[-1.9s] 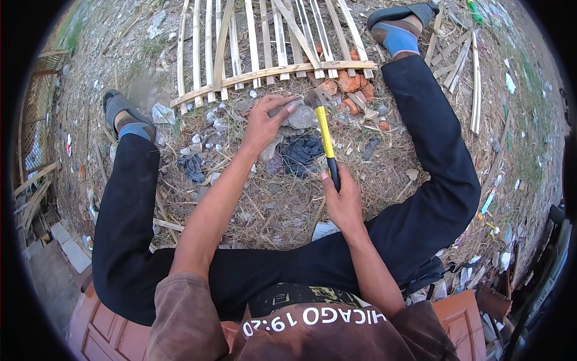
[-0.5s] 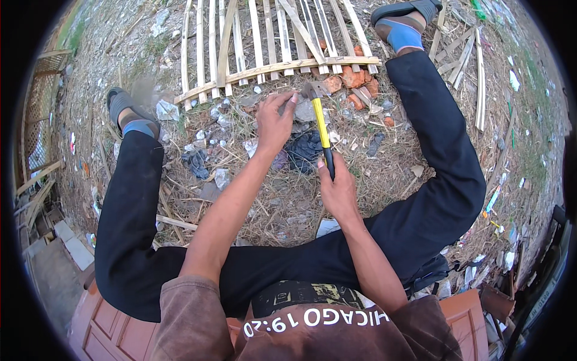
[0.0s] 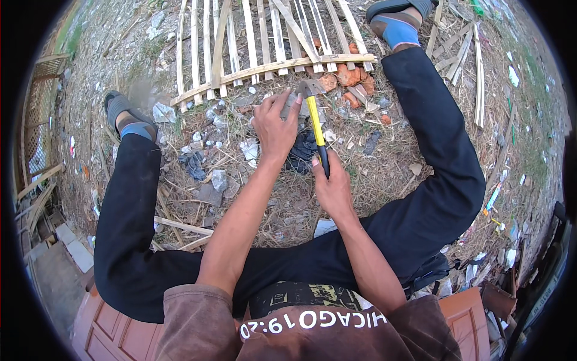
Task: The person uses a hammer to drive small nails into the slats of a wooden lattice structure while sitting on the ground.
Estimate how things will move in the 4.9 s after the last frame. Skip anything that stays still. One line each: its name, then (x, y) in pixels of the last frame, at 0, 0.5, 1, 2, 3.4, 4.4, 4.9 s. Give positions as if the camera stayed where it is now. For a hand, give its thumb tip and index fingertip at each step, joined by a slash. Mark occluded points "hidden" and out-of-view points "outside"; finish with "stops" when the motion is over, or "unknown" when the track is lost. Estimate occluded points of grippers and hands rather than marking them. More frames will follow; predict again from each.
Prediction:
claw hammer with yellow and black handle: (317, 127) (318, 125) (326, 120) (334, 113) (342, 114) (320, 147) (318, 148)
flat gray stone: (301, 107) (301, 107) (301, 107) (301, 107) (300, 128) (294, 129) (294, 129)
left hand: (299, 101)/(287, 93) (294, 97)/(289, 92) (290, 93)/(287, 93) (291, 93)/(288, 94) (290, 117)/(286, 116) stops
right hand: (316, 161)/(321, 158) (315, 159)/(319, 159) (322, 155)/(327, 155) (333, 148)/(338, 147) (335, 145)/(336, 152) (324, 184)/(331, 179) (322, 186)/(329, 179)

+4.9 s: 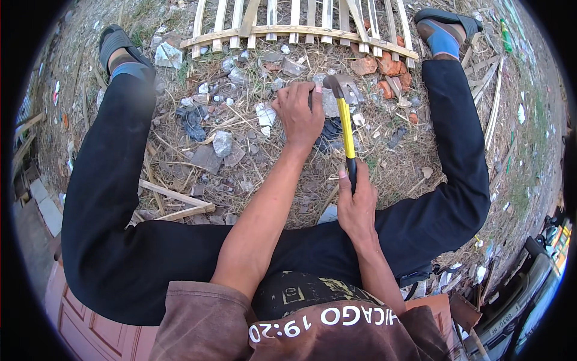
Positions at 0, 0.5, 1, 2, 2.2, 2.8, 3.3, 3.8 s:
claw hammer with yellow and black handle: (346, 130) (347, 128) (348, 131) (354, 130) (348, 129) (353, 125) (348, 128) (356, 123)

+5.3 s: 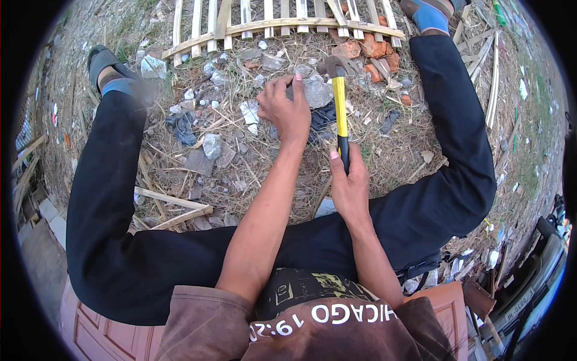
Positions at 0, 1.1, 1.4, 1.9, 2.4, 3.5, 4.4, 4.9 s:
claw hammer with yellow and black handle: (341, 110) (326, 116) (326, 118) (337, 107) (332, 111) (338, 101) (335, 104) (337, 116)
right hand: (332, 151)/(336, 150) (329, 161)/(335, 155) (329, 161)/(335, 154) (333, 155)/(340, 145) (334, 155)/(340, 144) (337, 151)/(343, 139) (332, 156)/(339, 144) (334, 163)/(341, 153)

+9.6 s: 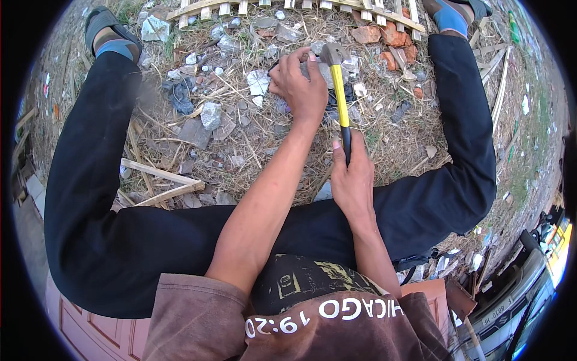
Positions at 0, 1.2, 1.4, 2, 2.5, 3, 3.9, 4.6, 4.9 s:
claw hammer with yellow and black handle: (341, 98) (363, 76) (343, 91) (339, 100) (361, 32) (319, 34) (351, 85) (343, 96) (342, 99)
right hand: (338, 142)/(346, 136) (355, 128)/(362, 123) (342, 140)/(350, 134) (338, 145)/(345, 135) (345, 81)/(351, 78) (327, 86)/(325, 71) (353, 134)/(363, 116) (350, 145)/(360, 123) (345, 146)/(355, 125)

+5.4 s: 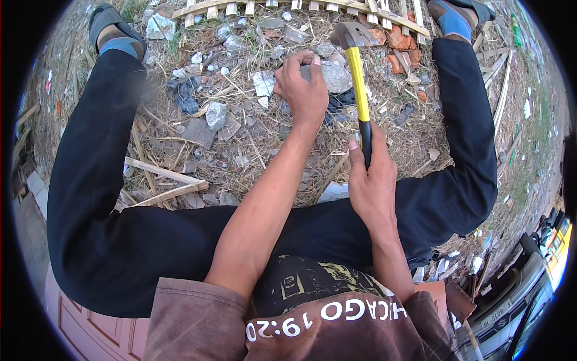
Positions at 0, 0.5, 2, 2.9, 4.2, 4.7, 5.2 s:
claw hammer with yellow and black handle: (358, 87) (362, 86) (351, 96) (368, 87) (353, 98) (354, 93) (344, 90)

